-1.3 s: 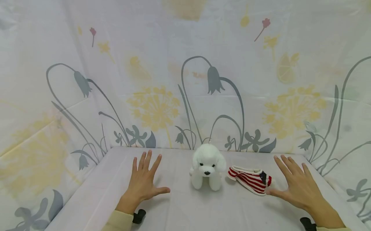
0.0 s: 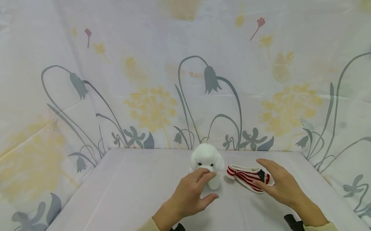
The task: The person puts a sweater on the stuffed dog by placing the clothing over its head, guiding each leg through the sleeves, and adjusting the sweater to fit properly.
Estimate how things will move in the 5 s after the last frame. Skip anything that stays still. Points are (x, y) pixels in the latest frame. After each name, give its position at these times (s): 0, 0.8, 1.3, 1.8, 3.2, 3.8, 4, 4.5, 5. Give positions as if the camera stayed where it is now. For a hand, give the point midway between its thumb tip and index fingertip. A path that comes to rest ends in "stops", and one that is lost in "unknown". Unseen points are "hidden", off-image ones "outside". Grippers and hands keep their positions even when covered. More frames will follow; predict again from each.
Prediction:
red and white striped sweater: (248, 178) (248, 178) (250, 180) (253, 185) (217, 162) (209, 151) (206, 150) (205, 150) (207, 158)
left hand: (218, 184) (245, 177) (245, 172) (242, 177) (210, 156) (203, 147) (205, 151) (202, 155) (203, 162)
right hand: (256, 171) (256, 172) (256, 176) (257, 177) (231, 158) (218, 150) (215, 153) (213, 154) (212, 161)

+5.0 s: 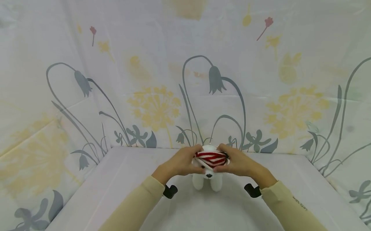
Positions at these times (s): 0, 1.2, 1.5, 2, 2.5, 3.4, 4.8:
white stuffed dog: (208, 171) (208, 176) (206, 176) (208, 180) (208, 176) (208, 182) (209, 183)
red and white striped sweater: (210, 159) (209, 164) (208, 166) (210, 171) (207, 176) (208, 164) (209, 170)
left hand: (206, 163) (204, 169) (204, 171) (206, 173) (204, 173) (207, 166) (209, 169)
right hand: (215, 162) (216, 167) (213, 169) (214, 172) (214, 174) (212, 167) (212, 171)

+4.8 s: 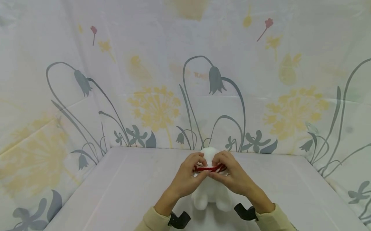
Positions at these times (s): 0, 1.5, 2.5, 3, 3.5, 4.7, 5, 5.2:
white stuffed dog: (210, 181) (212, 176) (208, 175) (208, 173) (206, 172) (206, 177) stops
red and white striped sweater: (209, 169) (213, 167) (209, 166) (206, 163) (207, 163) (205, 165) (202, 167) (201, 170)
left hand: (209, 169) (209, 173) (201, 167) (205, 167) (203, 167) (206, 171) (208, 172) (207, 174)
right hand: (213, 170) (218, 165) (213, 169) (210, 172) (204, 186) (210, 176) (209, 174) (208, 172)

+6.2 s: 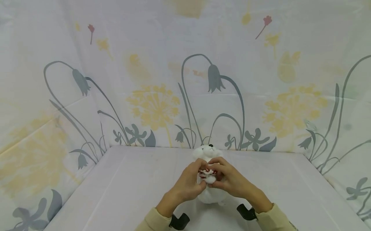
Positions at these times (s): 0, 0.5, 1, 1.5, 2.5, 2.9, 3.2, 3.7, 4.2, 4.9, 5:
white stuffed dog: (210, 178) (209, 177) (210, 179) (207, 183) (206, 187) (207, 189) (207, 188) (207, 189) (208, 189) (212, 189) (213, 189)
right hand: (209, 177) (207, 178) (208, 179) (209, 175) (209, 174) (210, 176) (210, 175) (210, 173) (209, 174) (215, 165) (214, 167)

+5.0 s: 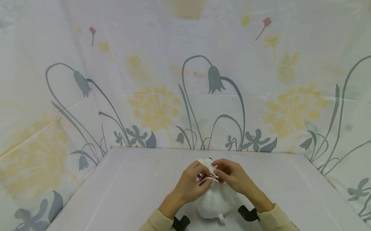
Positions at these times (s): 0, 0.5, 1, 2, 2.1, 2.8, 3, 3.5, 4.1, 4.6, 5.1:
white stuffed dog: (213, 190) (213, 191) (214, 190) (211, 187) (211, 187) (206, 186) (204, 186) (203, 187) (202, 188) (203, 189) (204, 185)
red and white striped sweater: (210, 176) (206, 178) (209, 177) (209, 178) (206, 178) (206, 173) (203, 172) (208, 170) (208, 171) (210, 174) (208, 169)
left hand: (211, 177) (212, 177) (214, 176) (206, 174) (207, 173) (201, 172) (198, 172) (207, 177) (205, 177) (205, 180) (207, 177)
right hand: (215, 168) (212, 172) (215, 173) (217, 167) (215, 168) (216, 167) (217, 167) (212, 173) (210, 173) (207, 176) (208, 171)

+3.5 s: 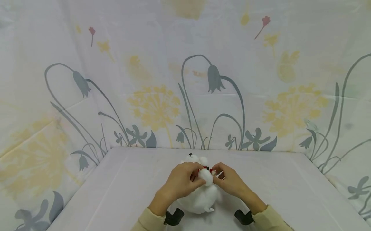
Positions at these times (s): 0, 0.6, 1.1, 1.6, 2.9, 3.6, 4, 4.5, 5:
red and white striped sweater: (208, 169) (208, 170) (209, 173) (207, 169) (203, 176) (206, 176) (205, 176) (202, 177) (206, 174)

